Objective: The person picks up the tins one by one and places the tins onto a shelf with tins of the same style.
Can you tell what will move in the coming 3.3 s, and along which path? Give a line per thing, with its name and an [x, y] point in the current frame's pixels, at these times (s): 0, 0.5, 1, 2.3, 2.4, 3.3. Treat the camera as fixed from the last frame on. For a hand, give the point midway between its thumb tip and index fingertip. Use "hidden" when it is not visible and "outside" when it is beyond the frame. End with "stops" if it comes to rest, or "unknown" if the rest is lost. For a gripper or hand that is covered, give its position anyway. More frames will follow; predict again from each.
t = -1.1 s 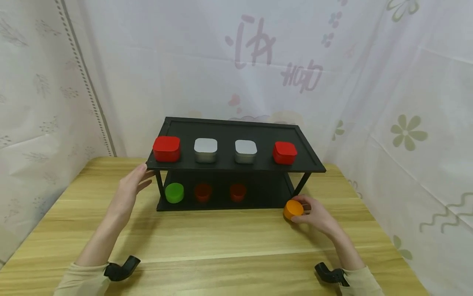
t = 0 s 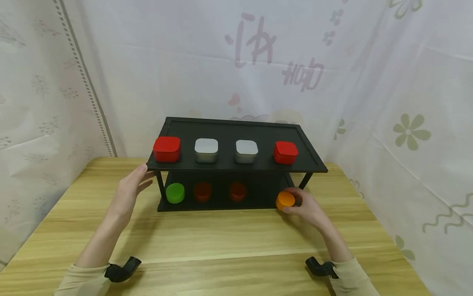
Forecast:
round orange tin: [285, 201] [280, 195] [275, 192] stops
right hand: [279, 200] [274, 195] [269, 192] stops

